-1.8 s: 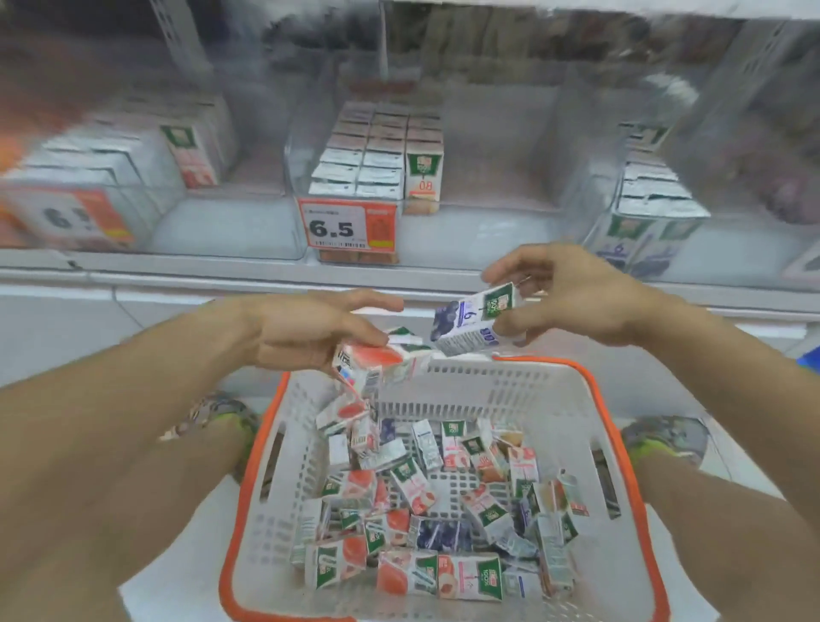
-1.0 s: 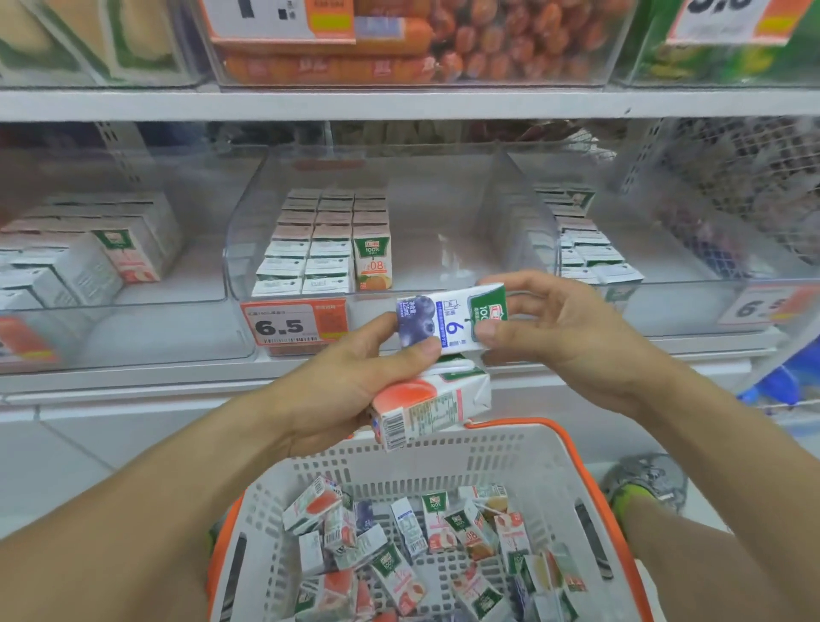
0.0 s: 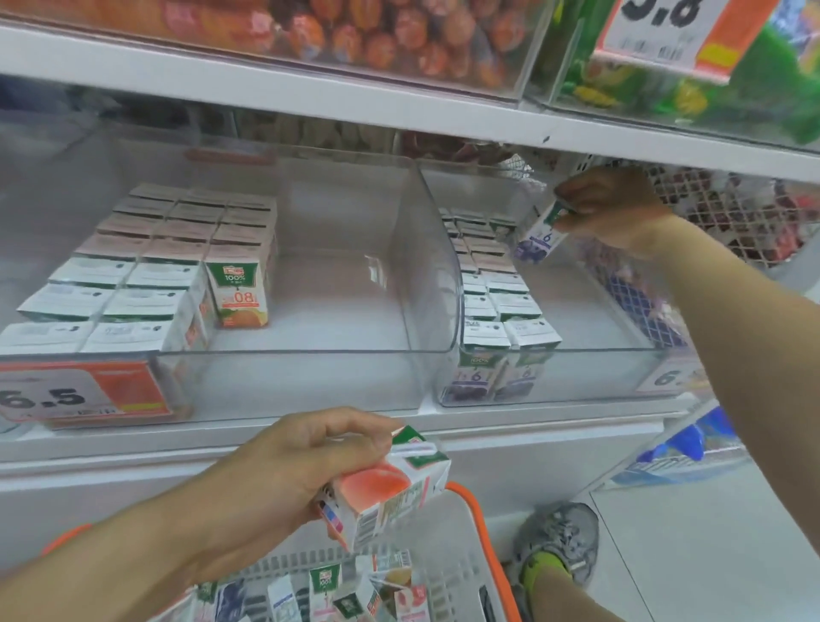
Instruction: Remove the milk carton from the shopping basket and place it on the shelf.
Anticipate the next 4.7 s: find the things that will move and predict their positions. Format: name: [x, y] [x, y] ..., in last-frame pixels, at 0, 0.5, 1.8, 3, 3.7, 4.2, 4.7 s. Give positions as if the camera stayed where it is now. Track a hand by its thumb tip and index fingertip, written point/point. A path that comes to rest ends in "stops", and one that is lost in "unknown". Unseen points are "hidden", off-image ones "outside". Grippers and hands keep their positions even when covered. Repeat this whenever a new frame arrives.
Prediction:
purple grape drink carton: [543, 230] [516, 237] [494, 250] stops
pink peach drink carton: [384, 487] [398, 472] [0, 492] outside outside stops
left hand: [401, 452]/[405, 443] [403, 441]/[418, 434] outside/[42, 417] outside [105, 602]/[111, 578] outside outside
right hand: [554, 229]/[557, 193] [508, 254]/[507, 225] outside/[45, 423] outside [209, 603]/[194, 608] outside outside

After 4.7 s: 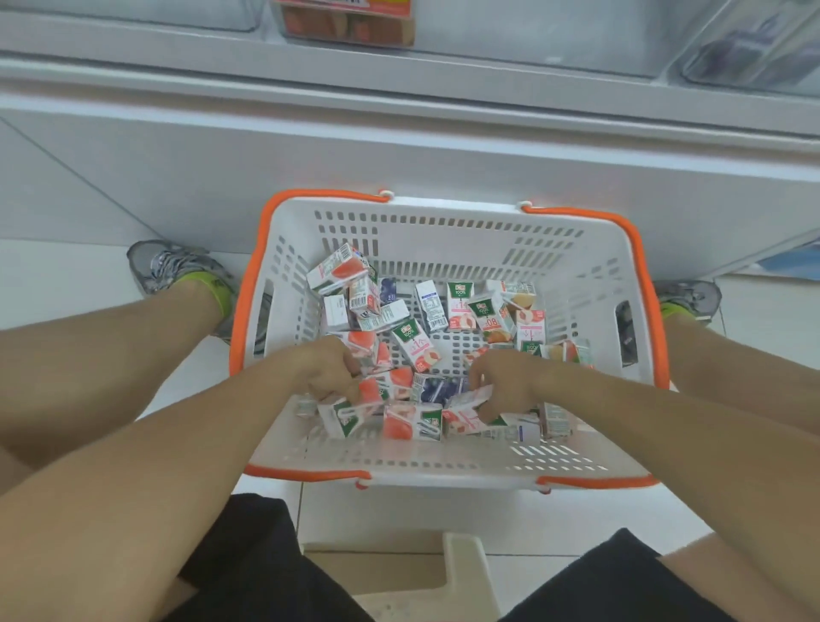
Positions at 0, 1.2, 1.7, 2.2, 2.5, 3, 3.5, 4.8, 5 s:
pink peach drink carton: [346, 413] [420, 87] [433, 71] outside outside outside outside outside outside
pink peach drink carton: [471, 413] [515, 81] [493, 78] [473, 106] [488, 42] [437, 25] outside outside outside
left hand: [363, 404]/[356, 378] outside/[403, 121] outside/[447, 122] outside/[466, 109] [496, 26]/[476, 87] [413, 23]/[414, 60] outside outside outside
right hand: [481, 416]/[473, 390] [508, 102]/outside [488, 81]/outside [473, 77]/outside outside [452, 18]/outside outside outside outside

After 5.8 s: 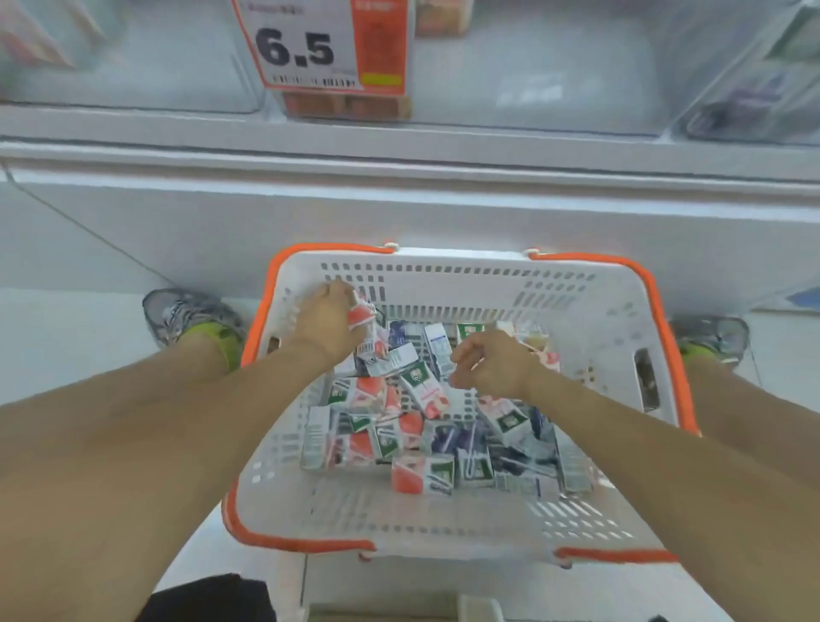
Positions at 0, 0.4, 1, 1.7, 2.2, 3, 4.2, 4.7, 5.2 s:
pink peach drink carton: [359, 314] [357, 314] [346, 300] [482, 58] [481, 39] [413, 59] outside outside outside
pink peach drink carton: [423, 475] [419, 472] [470, 381] [570, 97] [510, 96] [430, 139] outside outside outside
left hand: [363, 328]/[348, 293] [367, 324]/[352, 303] [354, 278]/[356, 288] [486, 16]/[486, 63] [473, 38]/[511, 76] [402, 55]/[447, 122] outside outside outside
right hand: [452, 383]/[455, 368] [431, 490]/[424, 448] [482, 387]/[471, 351] [646, 88]/[559, 87] [601, 20]/[533, 57] [438, 204]/[456, 15] outside outside outside

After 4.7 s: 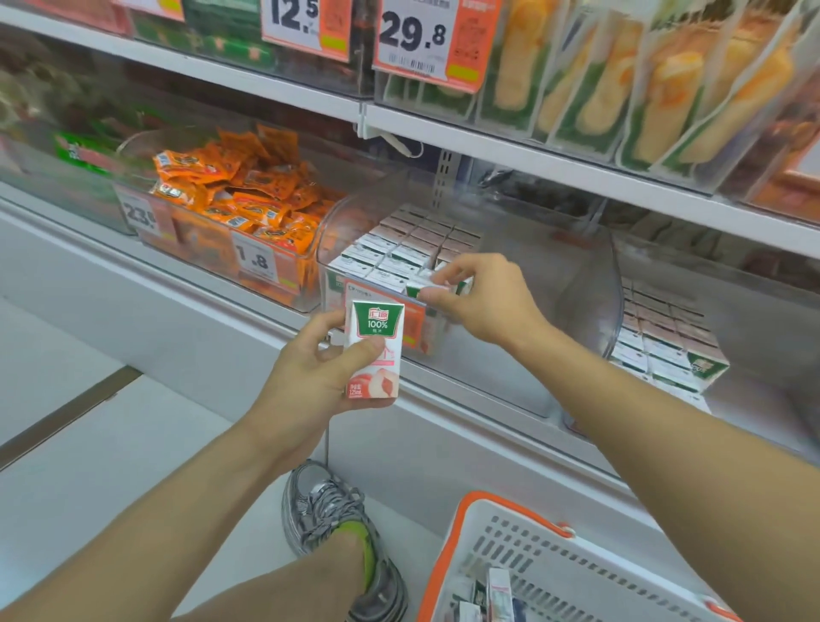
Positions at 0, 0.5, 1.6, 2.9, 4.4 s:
pink peach drink carton: [374, 349] [401, 348] [509, 264] [497, 266] [497, 266]
left hand: [380, 344]/[374, 321] [408, 343]/[400, 314] [461, 363]/[452, 319] outside outside
right hand: [422, 291]/[433, 290] [439, 284]/[454, 269] [521, 259]/[530, 229] outside outside

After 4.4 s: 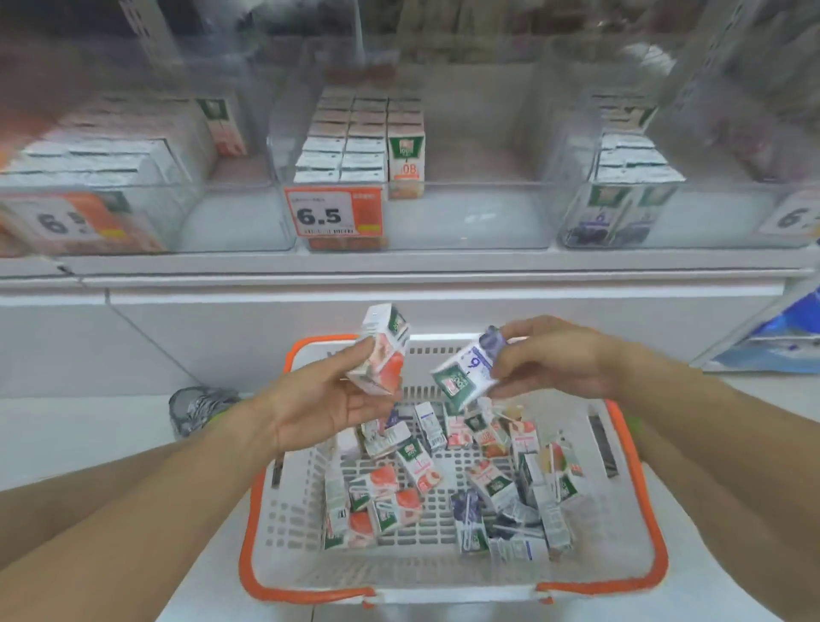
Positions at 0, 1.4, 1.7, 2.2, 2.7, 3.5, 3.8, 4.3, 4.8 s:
pink peach drink carton: [379, 349] [523, 179] [521, 176] [513, 202] [365, 178] [209, 134] [210, 132] [216, 137] [216, 137]
purple grape drink carton: [469, 369] [654, 126] [646, 129] [647, 117] stops
left hand: [384, 341]/[400, 362] [554, 159]/[535, 181] [563, 152]/[528, 178] [542, 256]/[500, 187] [350, 179]/[350, 161] [135, 209]/[123, 176] [133, 215]/[115, 175] [313, 370]/[311, 362] [364, 529]/[371, 475]
right hand: [493, 383]/[482, 362] [647, 144]/[659, 122] [645, 144]/[661, 125] [534, 194]/[537, 175] [395, 173]/[409, 145] [207, 125]/[212, 107] [218, 124]/[214, 101] [367, 361]/[361, 347] [448, 513]/[444, 492]

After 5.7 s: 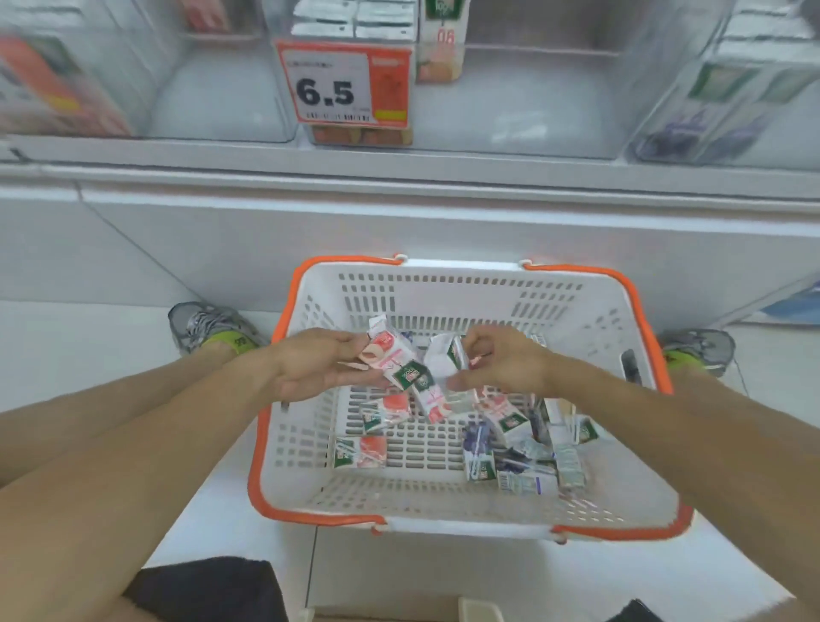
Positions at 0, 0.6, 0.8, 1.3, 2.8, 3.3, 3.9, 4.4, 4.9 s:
pink peach drink carton: [397, 358] [418, 70] [430, 52] [447, 12] [516, 70] [254, 110] outside [176, 6] outside
pink peach drink carton: [446, 358] [484, 112] [511, 88] [521, 54] [512, 22] [293, 67] outside outside outside
left hand: [372, 341]/[384, 356] [430, 62]/[437, 92] [435, 51]/[448, 79] [431, 10]/[460, 40] [469, 22]/[501, 117] [324, 208]/[343, 35] outside [165, 16]/outside [212, 48]/[212, 46]
right hand: [448, 388]/[466, 363] [478, 105]/[493, 113] [487, 58]/[518, 86] [575, 33]/[551, 46] [546, 48]/[523, 73] [283, 156]/[268, 65] [322, 70]/[344, 38] [323, 63]/[336, 32] [361, 47]/[369, 16]

